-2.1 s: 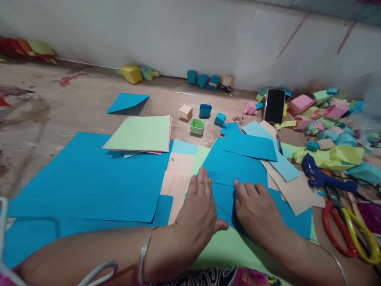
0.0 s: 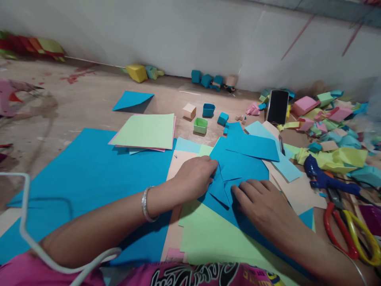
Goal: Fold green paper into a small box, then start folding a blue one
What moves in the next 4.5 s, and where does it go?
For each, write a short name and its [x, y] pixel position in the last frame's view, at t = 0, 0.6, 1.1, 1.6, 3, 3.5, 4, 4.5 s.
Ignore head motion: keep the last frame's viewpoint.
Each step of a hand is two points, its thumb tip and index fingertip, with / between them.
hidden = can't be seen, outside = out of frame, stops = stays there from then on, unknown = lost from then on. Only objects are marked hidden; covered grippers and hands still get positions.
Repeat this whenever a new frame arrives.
left hand: [209, 178]/[210, 177] [215, 179]/[218, 187] [213, 198]/[215, 189] [218, 191]/[218, 192] [218, 177]/[220, 180] [220, 177]/[218, 179] [219, 176]/[218, 177] [219, 177]/[220, 163]
right hand: [243, 197]/[237, 194] [237, 195]/[228, 189] [238, 202]/[231, 196] [239, 194]/[234, 195] [237, 187]/[239, 195] [238, 181]/[239, 185] [237, 180]/[240, 182] [236, 180]/[239, 182]

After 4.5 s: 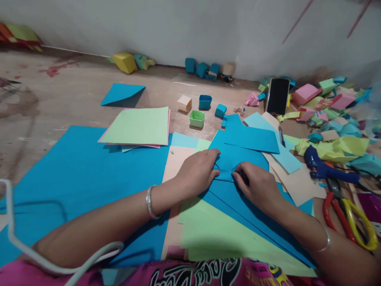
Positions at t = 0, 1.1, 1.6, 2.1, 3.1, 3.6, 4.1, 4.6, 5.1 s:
small blue origami paper: [226, 173] [225, 173] [228, 174] [235, 156] [232, 174] [237, 181] [238, 182] [245, 183] [248, 187]
left hand: [218, 172]/[219, 157] [214, 171]/[219, 168] [213, 183]/[217, 178] [232, 165]/[228, 148] [227, 183]/[237, 190] [225, 189]/[232, 189] [216, 194]/[233, 188] [233, 194]/[243, 196] [239, 199]/[247, 195]
right hand: [235, 174]/[239, 176] [236, 171]/[234, 172] [240, 181]/[234, 174] [248, 171]/[244, 164] [251, 181]/[244, 174] [251, 185]/[249, 186] [251, 187]/[246, 189] [252, 189]/[252, 189] [253, 190]/[259, 195]

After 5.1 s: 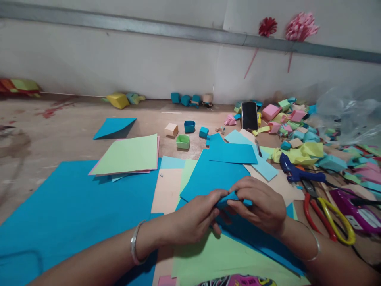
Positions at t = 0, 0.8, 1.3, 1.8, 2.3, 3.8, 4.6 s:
small blue origami paper: [229, 199] [224, 191] [218, 193] [216, 191] stops
left hand: [222, 212]/[231, 207] [216, 194]/[218, 196] [210, 189]/[213, 191] [207, 186]/[211, 193] [208, 187]/[212, 196] [199, 214]/[205, 202] [200, 209]/[203, 200]
right hand: [231, 201]/[236, 205] [235, 185]/[230, 177] [229, 186]/[229, 191] [225, 187]/[226, 191] [222, 191]/[221, 191] [230, 206]/[215, 191] [233, 206]/[220, 192]

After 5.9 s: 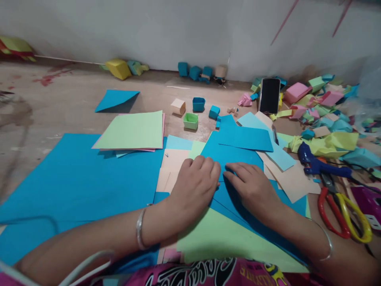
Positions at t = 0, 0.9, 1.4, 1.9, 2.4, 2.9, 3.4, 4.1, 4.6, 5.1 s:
small blue origami paper: [222, 176] [224, 188] [223, 182] [224, 180] [224, 178] [227, 179] [227, 177] [223, 177] [222, 178] [225, 176]
left hand: [213, 178]/[212, 174] [220, 190]/[212, 184] [219, 177]/[213, 171] [222, 194]/[213, 172] unknown
right hand: [233, 180]/[225, 173] [236, 189]/[234, 189] [238, 190]/[233, 189] [245, 194]/[231, 183] [240, 193]/[226, 181] [250, 186]/[246, 186] [240, 190]/[231, 182] [240, 187]/[236, 189] [235, 189]/[235, 190] [239, 189]/[237, 194]

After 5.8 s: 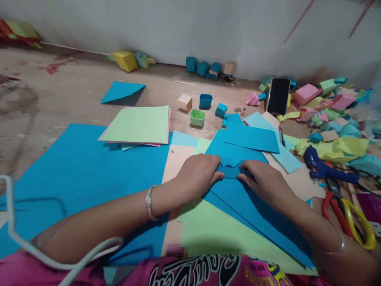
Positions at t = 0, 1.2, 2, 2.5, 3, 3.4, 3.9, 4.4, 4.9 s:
small blue origami paper: [230, 169] [229, 168] [232, 172] [222, 179] [224, 176] [226, 174] [224, 173] [226, 172] [221, 172]
left hand: [221, 177]/[214, 169] [207, 176]/[201, 161] [216, 174]/[215, 181] [212, 172]/[221, 178] [214, 165]/[218, 167] [224, 187]/[215, 185] [217, 181]/[209, 172] [217, 180]/[207, 173] [195, 181]/[191, 167]
right hand: [240, 175]/[242, 172] [257, 173]/[252, 172] [244, 168]/[245, 174] [243, 174]/[234, 175] [237, 182]/[235, 186] [236, 187]/[238, 190] [227, 181]/[233, 173] [244, 178]/[248, 174] [244, 178]/[249, 178]

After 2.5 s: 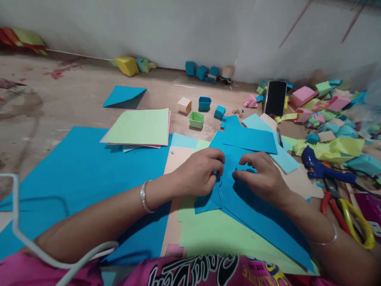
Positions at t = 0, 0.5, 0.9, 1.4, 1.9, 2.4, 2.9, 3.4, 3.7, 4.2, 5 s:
small blue origami paper: [221, 180] [223, 177] [225, 175] [223, 174] [225, 173] [220, 173] [216, 172] [219, 178] [219, 179] [224, 178] [224, 181]
left hand: [211, 173]/[220, 179] [213, 166]/[217, 168] [222, 187]/[215, 185] [216, 182]/[208, 173] [216, 181]/[207, 174] [194, 182]/[191, 168] [210, 169]/[205, 161] [217, 180]/[210, 169] [216, 179]/[210, 171] [223, 167]/[220, 157] [221, 193]/[230, 174]
right hand: [242, 174]/[233, 175] [236, 183]/[234, 187] [235, 187]/[237, 190] [226, 182]/[232, 174] [243, 179]/[247, 175] [243, 179]/[248, 179] [231, 181]/[229, 171] [228, 188]/[221, 187] [226, 191]/[217, 186] [231, 184]/[231, 186] [235, 183]/[238, 176]

